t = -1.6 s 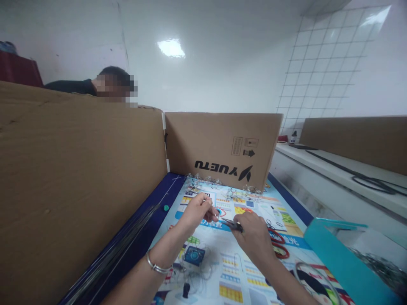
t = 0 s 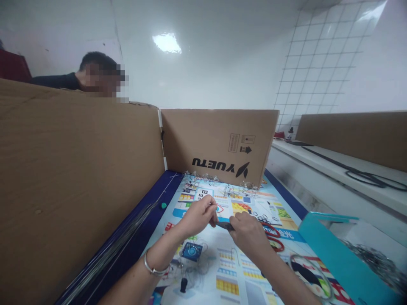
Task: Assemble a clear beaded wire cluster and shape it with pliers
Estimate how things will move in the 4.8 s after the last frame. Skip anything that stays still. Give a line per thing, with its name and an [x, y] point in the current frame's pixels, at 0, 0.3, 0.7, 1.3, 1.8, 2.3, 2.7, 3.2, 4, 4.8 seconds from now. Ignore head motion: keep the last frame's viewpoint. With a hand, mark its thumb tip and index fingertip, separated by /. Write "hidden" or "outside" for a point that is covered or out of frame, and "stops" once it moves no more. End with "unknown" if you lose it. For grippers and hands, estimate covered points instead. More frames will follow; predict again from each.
dark metal pliers: [227, 226] [227, 233] [229, 233] [230, 223] [225, 229] [224, 230] [224, 230] [224, 229] [227, 237] [245, 228]
clear beaded wire cluster: [215, 217] [217, 221] [219, 219] [210, 214] [213, 220] [213, 220] [214, 219] [213, 219] [218, 221] [229, 250]
left hand: [216, 206]/[216, 211] [219, 216]/[222, 222] [218, 215]/[223, 222] [212, 206]/[210, 213] [215, 210]/[213, 215] [216, 211]/[214, 216] [216, 211]/[214, 217] [215, 209]/[214, 216] [220, 220]/[221, 223] [228, 243]/[228, 249]
right hand: [233, 225]/[232, 227] [225, 234]/[233, 243] [224, 236]/[235, 247] [235, 223]/[234, 226] [228, 221]/[233, 227] [225, 222]/[232, 228] [224, 223]/[232, 229] [233, 228]/[231, 231] [221, 239]/[231, 254] [243, 232]/[250, 234]

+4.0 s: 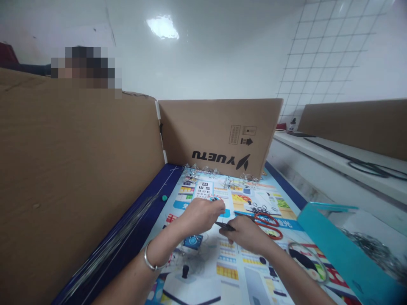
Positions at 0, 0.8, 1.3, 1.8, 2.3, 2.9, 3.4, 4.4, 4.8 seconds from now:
dark metal pliers: [227, 227] [244, 219] [247, 215] [245, 215] [243, 215] [239, 218] [237, 219] [226, 235] [232, 222]
clear beaded wire cluster: [218, 213] [228, 239] [228, 244] [228, 244] [228, 244] [228, 244] [228, 244] [216, 242] [212, 241]
left hand: [220, 212]/[221, 214] [228, 233]/[228, 239] [235, 292]/[227, 292] outside outside [228, 298]/[223, 301] [214, 303]/outside [215, 241]/[216, 246] [210, 242]/[217, 243]
right hand: [221, 229]/[231, 244] [243, 223]/[250, 225] [245, 217]/[253, 220] [243, 217]/[252, 220] [241, 219]/[248, 220] [237, 222]/[244, 223] [238, 223]/[243, 224] [228, 243]/[231, 248] [225, 226]/[235, 233]

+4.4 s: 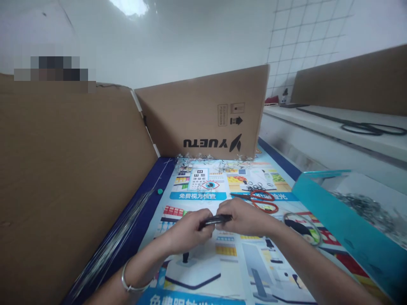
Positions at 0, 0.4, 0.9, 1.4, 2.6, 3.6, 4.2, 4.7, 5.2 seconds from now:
dark metal pliers: [219, 219] [224, 206] [218, 214] [219, 208] [220, 202] [216, 207] [218, 216] stops
clear beaded wire cluster: [211, 227] [207, 226] [205, 216] [203, 212] [207, 211] [205, 207] [203, 212] stops
left hand: [209, 227]/[210, 231] [204, 228]/[211, 228] [197, 217]/[200, 223] [196, 214]/[202, 218] [208, 204]/[202, 208] [203, 199]/[202, 206] [202, 200]/[200, 207] stops
right hand: [221, 227]/[224, 231] [217, 210]/[228, 216] [224, 216]/[220, 222] [218, 214]/[219, 218] [207, 208]/[209, 210] [207, 209]/[209, 214] [220, 209]/[219, 207] stops

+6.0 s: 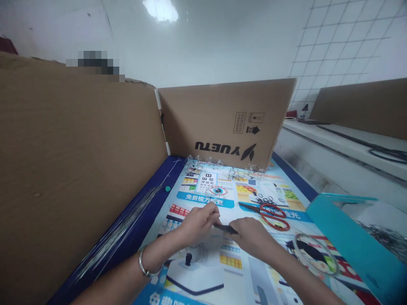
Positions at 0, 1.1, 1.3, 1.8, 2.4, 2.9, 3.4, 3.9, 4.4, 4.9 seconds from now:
dark metal pliers: [228, 229] [221, 229] [221, 229] [221, 230] [221, 230] [221, 230] [223, 230] [226, 231] [253, 214] [249, 213]
clear beaded wire cluster: [215, 220] [210, 227] [209, 227] [210, 227] [211, 227] [211, 227] [212, 225] [215, 228] [228, 224] [235, 230]
left hand: [217, 214]/[219, 221] [217, 209]/[215, 219] [217, 210]/[215, 219] [218, 211]/[216, 221] [218, 212]/[216, 221] [216, 211]/[216, 221] [215, 214]/[216, 221] [214, 216]/[216, 221] [221, 222]/[223, 229] [228, 229]/[234, 233]
right hand: [228, 232]/[236, 238] [228, 222]/[224, 217] [227, 221]/[224, 216] [226, 221]/[224, 218] [228, 221]/[225, 221] [227, 222]/[225, 222] [233, 231]/[229, 234] [234, 234]/[230, 237] [244, 210]/[239, 215] [240, 210]/[237, 215]

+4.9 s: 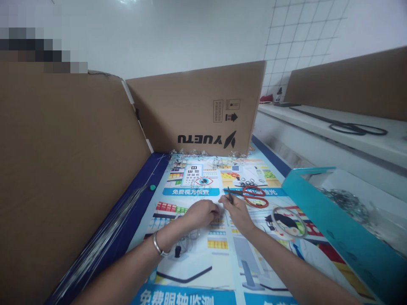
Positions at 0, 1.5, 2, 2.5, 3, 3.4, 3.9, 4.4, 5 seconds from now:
dark metal pliers: [231, 198] [226, 200] [225, 201] [222, 206] [219, 207] [213, 202] [214, 199] [217, 191] [219, 188]
clear beaded wire cluster: [219, 216] [216, 214] [217, 216] [214, 220] [202, 209] [199, 203] [201, 199] [204, 199] [205, 198]
left hand: [214, 216]/[219, 218] [190, 295]/[193, 298] [182, 300]/[196, 297] [178, 282]/[196, 283] [197, 206]/[201, 211] [192, 205]/[198, 212] [192, 204]/[199, 210] [200, 200]/[202, 202] [205, 197]/[202, 198]
right hand: [222, 196]/[220, 202] [218, 201]/[218, 205] [217, 202]/[219, 206] [214, 212]/[217, 216] [215, 217]/[222, 220] [212, 213]/[219, 214] [213, 209]/[215, 213] [208, 199]/[211, 201] [207, 193]/[210, 195]

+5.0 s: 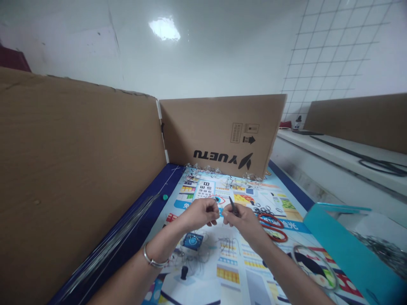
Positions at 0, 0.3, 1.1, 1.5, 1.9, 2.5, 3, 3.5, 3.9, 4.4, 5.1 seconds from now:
dark metal pliers: [235, 209] [236, 210] [232, 210] [228, 214] [227, 216] [226, 218] [225, 220] [228, 224] [226, 217] [220, 223] [221, 223]
clear beaded wire cluster: [220, 217] [220, 217] [220, 214] [214, 208] [215, 209] [215, 211] [215, 212] [216, 217] [211, 211] [212, 218] [213, 218]
left hand: [220, 216]/[217, 217] [220, 216]/[217, 216] [220, 210]/[217, 214] [215, 197]/[210, 202] [216, 200]/[211, 203] [216, 202]/[212, 203] [219, 201]/[213, 206] [217, 210]/[216, 214] [215, 203]/[210, 207] [220, 207]/[217, 215] [219, 208]/[216, 213]
right hand: [222, 212]/[224, 215] [223, 211]/[225, 214] [222, 213]/[222, 218] [234, 212]/[228, 211] [231, 210]/[229, 205] [230, 211]/[229, 206] [233, 218]/[230, 219] [230, 226]/[233, 230] [233, 213]/[228, 211] [228, 215]/[223, 211] [227, 215]/[224, 211]

